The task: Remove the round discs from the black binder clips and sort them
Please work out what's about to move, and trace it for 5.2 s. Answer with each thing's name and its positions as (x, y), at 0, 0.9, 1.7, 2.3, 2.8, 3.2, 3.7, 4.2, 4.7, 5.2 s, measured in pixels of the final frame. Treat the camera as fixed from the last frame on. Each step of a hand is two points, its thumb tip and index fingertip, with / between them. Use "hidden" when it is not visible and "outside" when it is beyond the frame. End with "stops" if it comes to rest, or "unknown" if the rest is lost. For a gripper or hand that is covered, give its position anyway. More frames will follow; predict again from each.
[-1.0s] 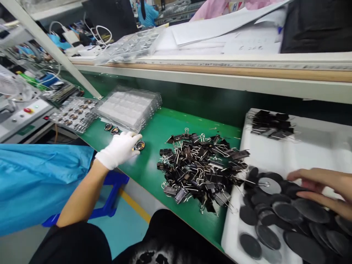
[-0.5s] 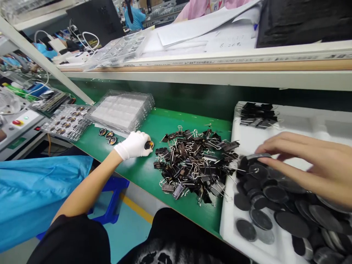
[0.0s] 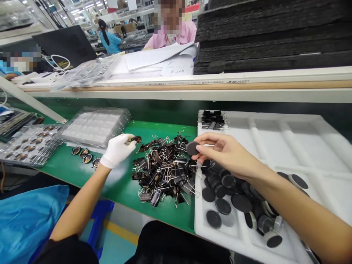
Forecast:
round black watch case with copper interior: (136, 139) (187, 137) (204, 136) (200, 150) (200, 150) (209, 132) (214, 131) (215, 129) (204, 146) (203, 150)
dark round disc: (193, 148) (189, 136) (205, 135) (201, 148) (200, 149) (210, 131) (215, 130) (216, 128) (204, 145) (204, 149)
black binder clip: hidden hidden hidden (197, 139) (194, 143) (198, 140) (206, 136) (216, 137) (200, 150) (198, 156)
black binder clip: hidden hidden hidden hidden hidden hidden hidden (191, 147) (197, 138) (196, 141)
left hand: (134, 142)/(134, 139) (191, 139)/(197, 129) (184, 157)/(172, 159) (187, 136)/(172, 146) (192, 152)/(173, 152) (193, 148)/(174, 150) (190, 143)/(183, 154) (185, 149)/(178, 150) (188, 132)/(179, 145) (193, 148)/(177, 151)
right hand: (194, 147)/(194, 146) (199, 154)/(189, 151) (205, 130)/(204, 136) (198, 150)/(195, 148) (199, 150)/(196, 149) (210, 130)/(209, 129) (214, 127)/(213, 130) (214, 124)/(214, 129) (200, 150)/(199, 145) (200, 154)/(198, 148)

